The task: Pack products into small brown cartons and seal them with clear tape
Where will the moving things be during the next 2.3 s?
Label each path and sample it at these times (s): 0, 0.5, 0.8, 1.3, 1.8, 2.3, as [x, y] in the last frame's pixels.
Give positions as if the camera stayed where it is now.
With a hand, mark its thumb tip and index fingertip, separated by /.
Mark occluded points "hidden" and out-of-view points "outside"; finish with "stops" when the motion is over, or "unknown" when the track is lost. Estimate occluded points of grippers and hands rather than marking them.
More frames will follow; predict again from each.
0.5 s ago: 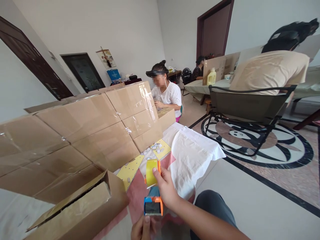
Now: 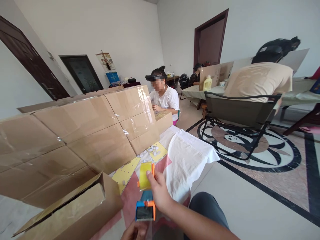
blue and orange tape dispenser with yellowish roll: [146, 191] [144, 197] [142, 201] [151, 193] [155, 169] [150, 174]
strip of clear tape: hidden hidden hidden [145, 237] [122, 213] [108, 224]
right hand: [148, 169]/[143, 176] [147, 173]/[142, 180] [145, 175]/[142, 183] [153, 162]/[149, 173] [157, 154]/[157, 156] [115, 210]/[113, 215]

